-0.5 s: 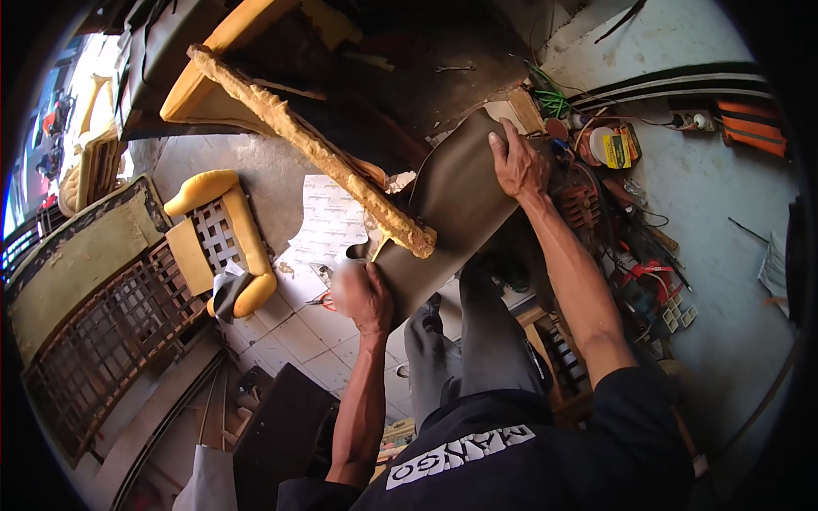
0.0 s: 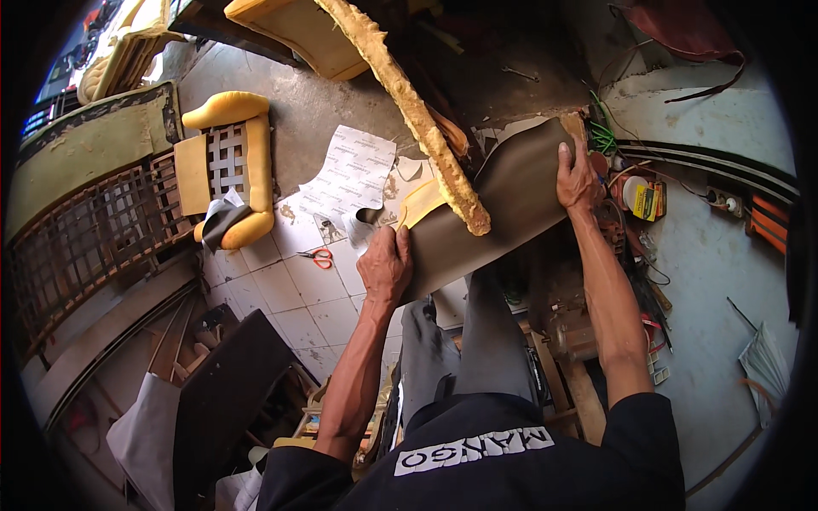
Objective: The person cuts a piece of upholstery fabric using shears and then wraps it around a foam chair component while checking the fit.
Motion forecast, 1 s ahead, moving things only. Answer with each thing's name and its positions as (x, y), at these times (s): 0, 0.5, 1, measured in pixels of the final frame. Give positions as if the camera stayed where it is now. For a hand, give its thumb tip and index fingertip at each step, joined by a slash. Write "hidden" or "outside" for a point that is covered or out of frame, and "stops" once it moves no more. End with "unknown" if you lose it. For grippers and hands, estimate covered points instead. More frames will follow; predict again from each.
left hand: (406, 225)/(393, 238) (402, 214)/(392, 230) (391, 218)/(382, 226)

